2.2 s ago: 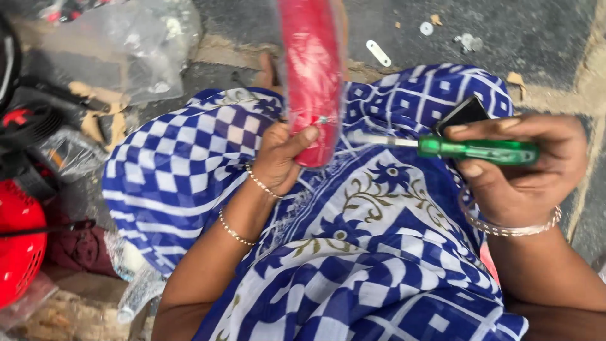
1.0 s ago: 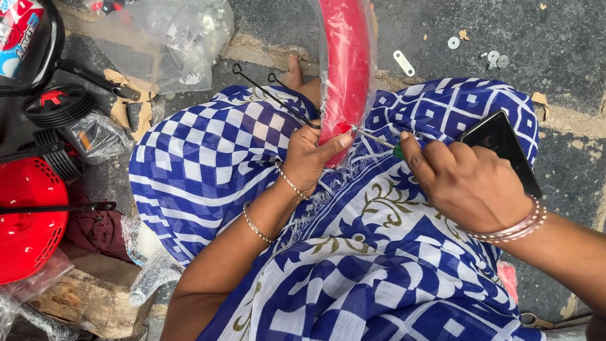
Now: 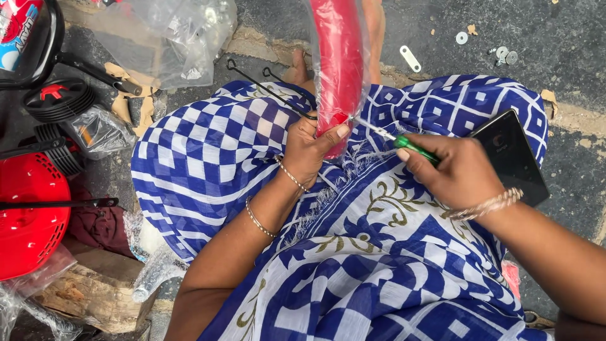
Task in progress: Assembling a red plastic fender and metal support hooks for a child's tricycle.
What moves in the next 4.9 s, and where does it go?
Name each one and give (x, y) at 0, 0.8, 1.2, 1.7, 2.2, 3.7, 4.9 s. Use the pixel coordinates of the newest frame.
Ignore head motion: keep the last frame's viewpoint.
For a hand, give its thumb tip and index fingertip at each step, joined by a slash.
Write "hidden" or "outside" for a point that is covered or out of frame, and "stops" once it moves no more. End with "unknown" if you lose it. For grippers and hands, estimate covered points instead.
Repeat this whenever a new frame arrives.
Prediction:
red plastic fender in clear wrap: (339, 71) (339, 69) (331, 66) (332, 66) (348, 63) (344, 72) (340, 69)
black wire fender support with looped ends: (275, 95) (271, 94) (264, 91) (265, 90) (267, 81) (290, 95) (289, 95)
green-handled screwdriver: (400, 141) (396, 143) (389, 142) (392, 138) (393, 143) (372, 126) (371, 104)
right hand: (401, 156)/(399, 141) (420, 160)/(396, 130) (391, 157)/(394, 135) (393, 152)/(393, 134) (393, 157)/(399, 142) (367, 126)/(364, 113) (362, 112)/(369, 103)

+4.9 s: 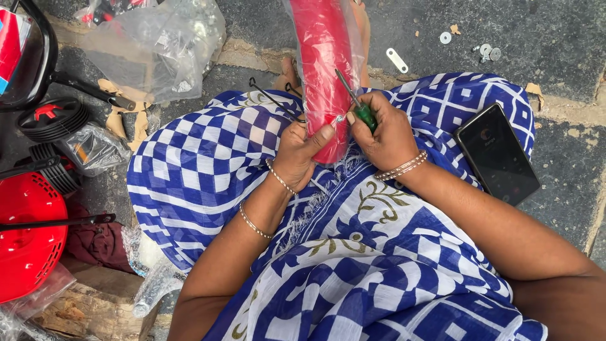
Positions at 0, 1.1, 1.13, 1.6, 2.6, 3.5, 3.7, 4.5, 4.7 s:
red plastic fender in clear wrap: (328, 74) (328, 71) (328, 71) (330, 72) (376, 40) (312, 71) (313, 73) (329, 75) (332, 73)
black wire fender support with looped ends: (279, 101) (272, 102) (272, 102) (271, 103) (258, 81) (255, 99) (257, 101) (263, 99) (262, 96)
green-handled screwdriver: (360, 107) (384, 141) (384, 142) (386, 144) (403, 140) (363, 137) (364, 139) (373, 141) (374, 140)
left hand: (329, 128)/(332, 111) (335, 132)/(334, 117) (335, 132)/(335, 117) (336, 133)/(335, 119) (307, 124)/(315, 103) (322, 125)/(321, 117) (321, 125)/(321, 117) (332, 135)/(329, 124) (332, 137)/(330, 126)
right hand: (352, 115)/(358, 106) (391, 154)/(387, 133) (391, 155)/(386, 133) (393, 155)/(388, 134) (409, 155)/(409, 135) (374, 147)/(369, 128) (375, 147)/(371, 127) (377, 151)/(377, 135) (376, 148)/(378, 134)

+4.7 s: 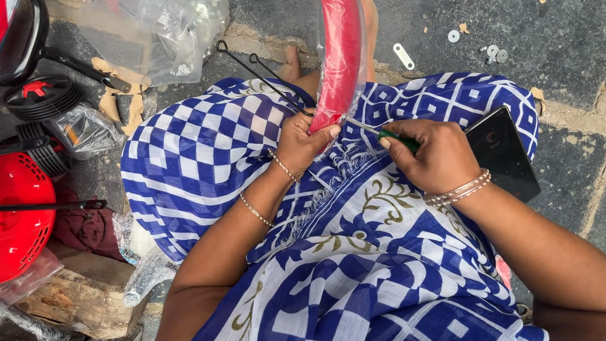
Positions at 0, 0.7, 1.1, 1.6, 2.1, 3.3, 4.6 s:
red plastic fender in clear wrap: (342, 63) (328, 56) (324, 46) (341, 42) (422, 33) (411, 65) (331, 43)
black wire fender support with looped ends: (267, 81) (269, 81) (275, 79) (283, 69) (296, 44) (382, 132) (374, 107)
green-handled screwdriver: (383, 134) (396, 115) (483, 49) (419, 44) stops
left hand: (336, 130)/(335, 118) (325, 124)/(326, 111) (312, 118)/(318, 108) (317, 119)/(325, 99) (357, 147)/(356, 114) (349, 143)/(344, 95) (331, 94)/(306, 65)
right hand: (383, 143)/(386, 129) (414, 113)/(403, 109) (483, 55)/(481, 31) (462, 66)/(461, 22) (377, 82)/(378, 55) (409, 101)/(378, 69) (348, 140)/(363, 97)

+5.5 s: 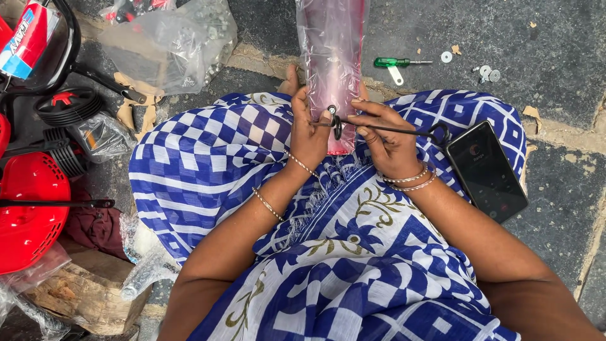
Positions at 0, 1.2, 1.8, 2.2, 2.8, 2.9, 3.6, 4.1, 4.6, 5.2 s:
red plastic fender in clear wrap: (331, 66) (337, 76) (336, 66) (329, 72) (320, 79) (322, 81) (333, 88) (337, 92) (346, 90) (345, 88)
black wire fender support with looped ends: (360, 123) (312, 90) (272, 91) (225, 72) (230, 77) (233, 80) (240, 88) (236, 88) (237, 90) (244, 84)
green-handled screwdriver: (399, 63) (399, 63) (405, 69) (416, 97) (448, 183) (428, 165) (391, 156) stops
left hand: (330, 112)/(312, 87) (327, 121)/(318, 87) (327, 124)/(323, 109) (326, 123)/(326, 112) (293, 83)/(331, 84) (301, 94)/(332, 93) (290, 83)/(342, 105) (302, 86)/(343, 112) (338, 141)/(333, 136) (335, 138)/(335, 134)
right hand: (358, 128)/(352, 118) (449, 68)/(442, 30) (379, 75)/(393, 63) (407, 49)/(425, 48) (456, 194)/(445, 180) (435, 193)/(420, 180) (397, 167)/(397, 142) (399, 176)/(401, 144) (401, 177)/(405, 157) (402, 168)/(396, 161)

